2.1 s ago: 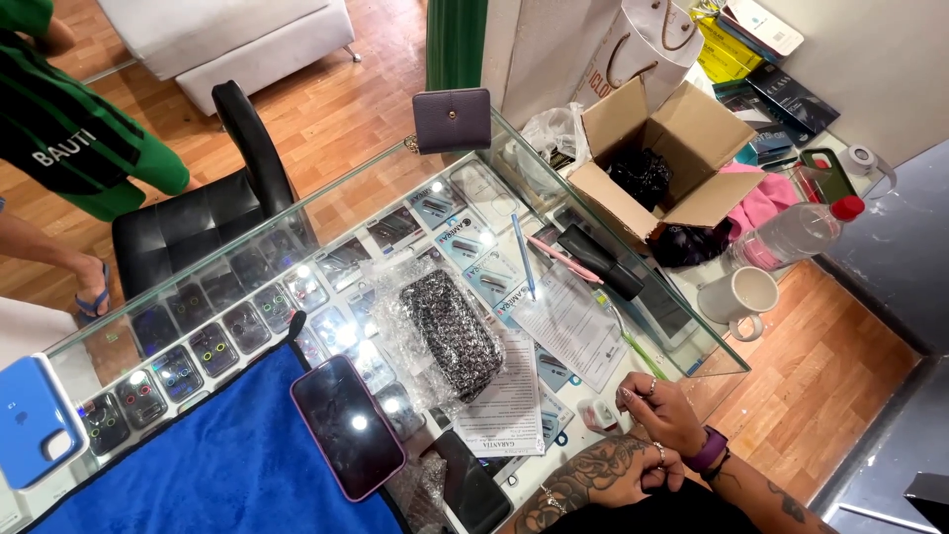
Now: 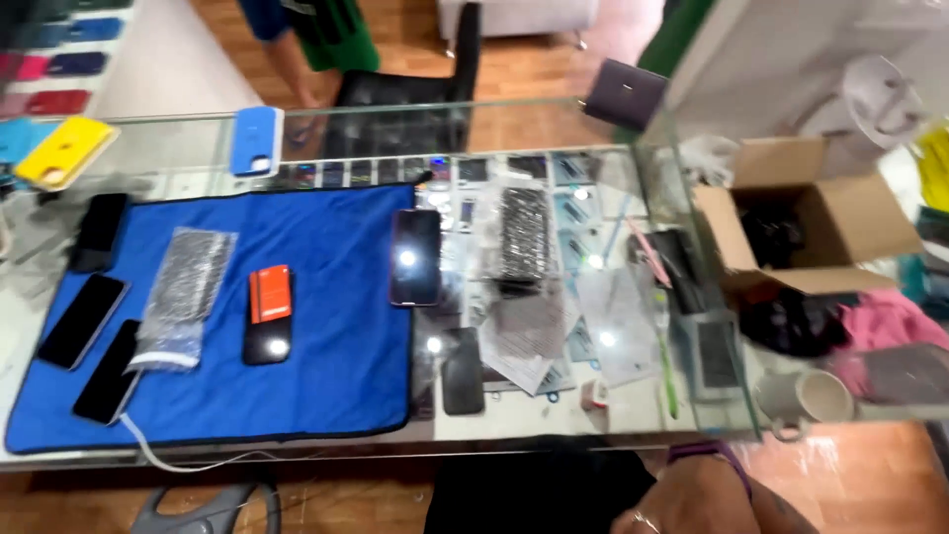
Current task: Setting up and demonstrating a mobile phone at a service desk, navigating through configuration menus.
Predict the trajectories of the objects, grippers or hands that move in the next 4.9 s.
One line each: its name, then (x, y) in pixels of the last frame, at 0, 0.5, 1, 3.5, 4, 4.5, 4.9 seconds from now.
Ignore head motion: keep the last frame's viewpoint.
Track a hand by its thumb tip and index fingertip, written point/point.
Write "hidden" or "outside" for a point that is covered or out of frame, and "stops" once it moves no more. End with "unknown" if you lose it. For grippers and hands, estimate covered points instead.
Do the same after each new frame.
right hand: outside outside (484, 399)/(488, 409) unknown

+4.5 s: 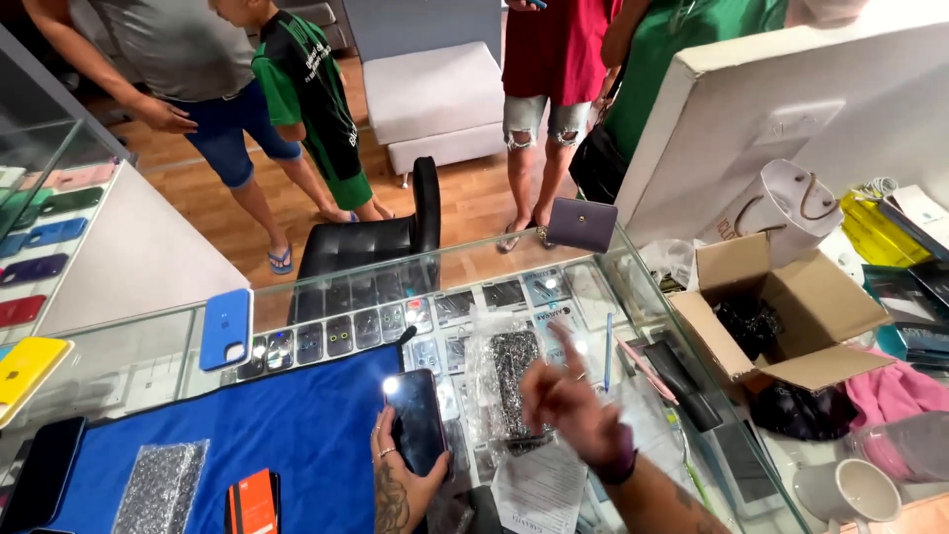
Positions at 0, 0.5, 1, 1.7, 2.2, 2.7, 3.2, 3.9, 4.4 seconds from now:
left hand: (443, 452)/(390, 408) (445, 450)/(392, 408) (468, 459)/(399, 404) (454, 464)/(398, 410) (460, 466)/(403, 414) (358, 456)/(331, 434) (437, 458)/(377, 423) (433, 453)/(378, 421) (428, 444)/(373, 419)
right hand: (613, 405)/(544, 343) outside unknown

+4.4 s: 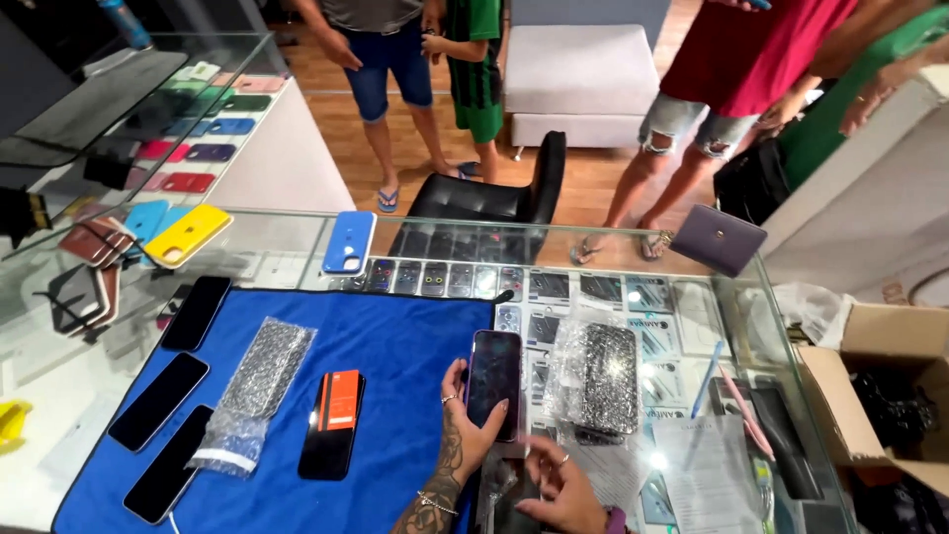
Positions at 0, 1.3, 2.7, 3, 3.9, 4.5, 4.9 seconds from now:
smartphone in purple case: (494, 384) (487, 388) (633, 406) (688, 381) (656, 391) (651, 390) (661, 393)
left hand: (503, 402)/(458, 361) (515, 422)/(470, 379) (587, 491)/(550, 404) (582, 488)/(548, 402) (583, 479)/(555, 404) (578, 469)/(555, 405) (552, 452)/(532, 402)
right hand: (515, 496)/(526, 437) (530, 457)/(518, 428) (661, 413)/(672, 371) (720, 387)/(730, 360) (675, 393)/(687, 366) (651, 395)/(678, 365) (651, 402)/(678, 367)

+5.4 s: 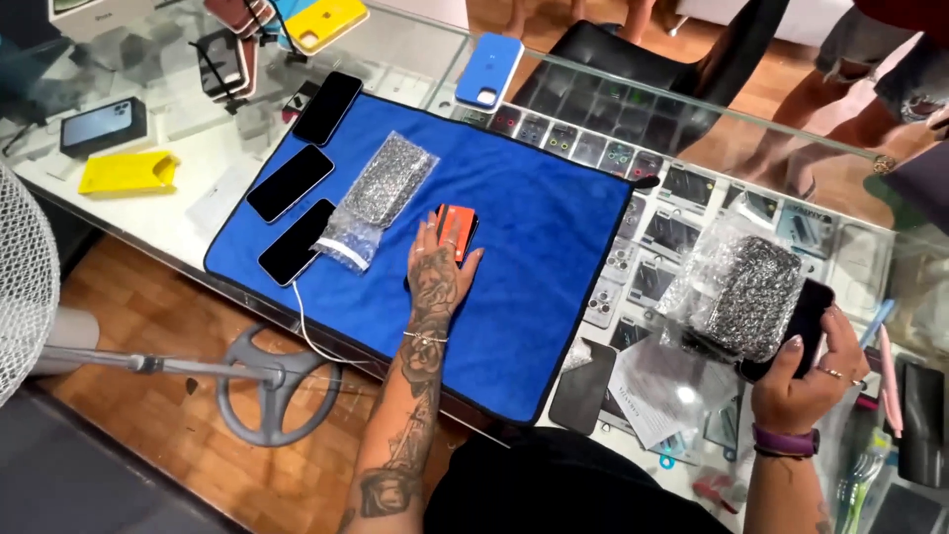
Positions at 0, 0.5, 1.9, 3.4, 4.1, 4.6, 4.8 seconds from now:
smartphone in purple case: (801, 329) (840, 322) stops
orange card: (457, 231) (631, 319) outside hidden outside stops
left hand: (478, 251)/(450, 213) (578, 320)/(611, 304) (644, 318)/(642, 293) (738, 295)/(730, 256) (735, 294)/(732, 272) (739, 291)/(740, 272) (739, 282)/(740, 274)
right hand: (800, 340)/(825, 316) (644, 344)/(652, 302) outside (763, 292)/(819, 258) (801, 268)/(798, 247) (804, 264)/(806, 248) (806, 255)/(806, 248)

